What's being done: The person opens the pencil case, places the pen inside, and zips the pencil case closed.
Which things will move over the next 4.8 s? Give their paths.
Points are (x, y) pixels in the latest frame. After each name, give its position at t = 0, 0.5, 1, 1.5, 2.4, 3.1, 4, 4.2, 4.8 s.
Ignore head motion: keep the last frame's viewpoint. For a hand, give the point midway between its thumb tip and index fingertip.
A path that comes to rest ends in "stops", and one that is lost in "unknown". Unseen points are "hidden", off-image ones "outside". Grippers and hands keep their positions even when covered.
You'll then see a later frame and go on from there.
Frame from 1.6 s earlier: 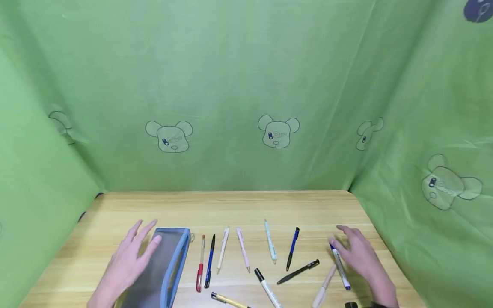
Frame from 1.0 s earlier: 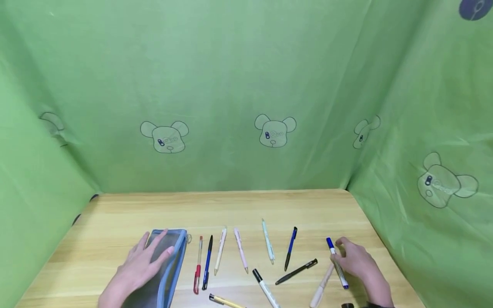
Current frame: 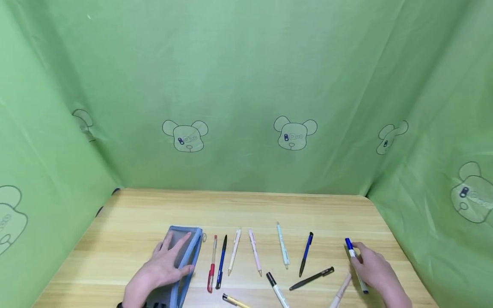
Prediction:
white marker with blue cap: (357, 265) (350, 260) (326, 252) (304, 246) (267, 250) (236, 254) (202, 259) (198, 257) hidden
left hand: (195, 248) (192, 242) (191, 238) (192, 235) stops
right hand: (352, 248) (347, 245) (324, 238) (304, 238) (268, 242) (237, 248) (204, 252) (201, 250) (197, 249)

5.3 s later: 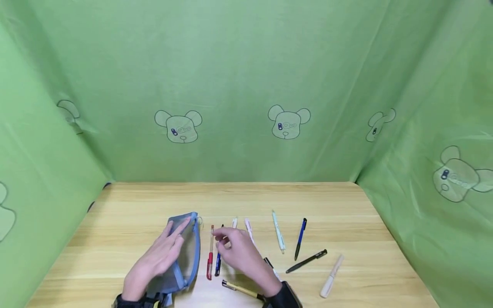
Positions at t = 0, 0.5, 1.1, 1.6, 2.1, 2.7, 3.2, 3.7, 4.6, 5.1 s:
translucent white capped pen: (332, 275) (332, 275) (332, 275) (332, 275) (332, 275) (332, 275) (331, 278) (331, 278) (321, 259) (308, 241)
right hand: (217, 239) (241, 237) (267, 246) (295, 242) (307, 256) (323, 277) (334, 282) (336, 281) (314, 261) (300, 240)

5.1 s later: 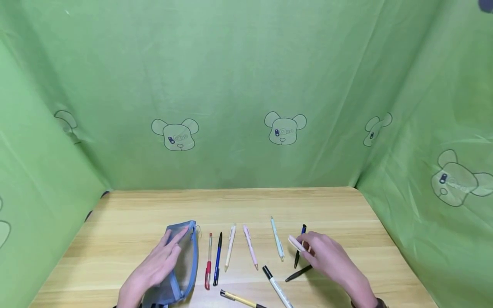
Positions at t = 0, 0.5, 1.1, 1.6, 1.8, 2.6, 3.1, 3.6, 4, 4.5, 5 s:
translucent white capped pen: (302, 250) (290, 234) (276, 233) (270, 232) (263, 232) (232, 240) (212, 250) (196, 256) hidden hidden hidden
right hand: (300, 247) (287, 231) (275, 228) (271, 229) (265, 230) (233, 235) (215, 246) (199, 250) (195, 250) (213, 246) (228, 246)

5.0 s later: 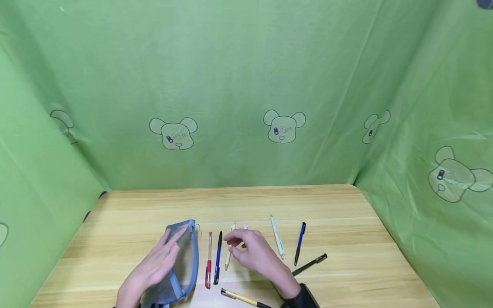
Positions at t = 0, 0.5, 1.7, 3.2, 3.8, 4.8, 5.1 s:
black ballpoint pen: (307, 265) (307, 265) (307, 265) (301, 268) (293, 259) (275, 241) (266, 243)
right hand: (229, 245) (244, 248) (305, 263) (311, 263) (303, 260) (278, 239) (269, 236)

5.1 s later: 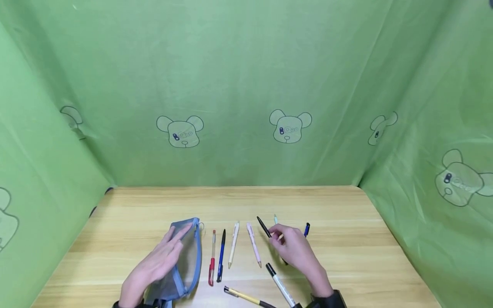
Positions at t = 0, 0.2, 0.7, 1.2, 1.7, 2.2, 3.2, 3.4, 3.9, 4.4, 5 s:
black ballpoint pen: (272, 240) (267, 238) (251, 239) (232, 246) (215, 254) (201, 253) hidden hidden hidden hidden hidden
right hand: (272, 235) (267, 232) (252, 237) (233, 244) (216, 252) (202, 249) (208, 248) (216, 244) (233, 233) (261, 219) (292, 213)

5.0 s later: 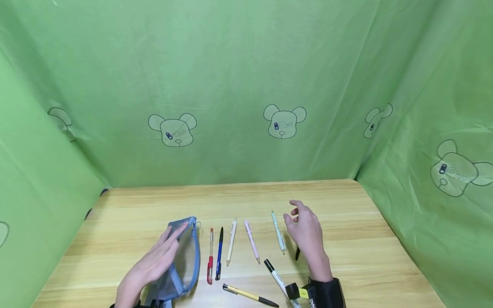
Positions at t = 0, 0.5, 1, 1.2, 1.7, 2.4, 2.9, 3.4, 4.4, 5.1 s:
blue pen with black grip: (298, 252) (298, 252) (300, 236) (300, 236) (300, 234) (302, 234) (294, 228) (279, 225) (247, 235) (227, 247)
right hand: (289, 208) (304, 216) (307, 226) (307, 228) (307, 232) (306, 228) (298, 218) (283, 216) (248, 229) (227, 244)

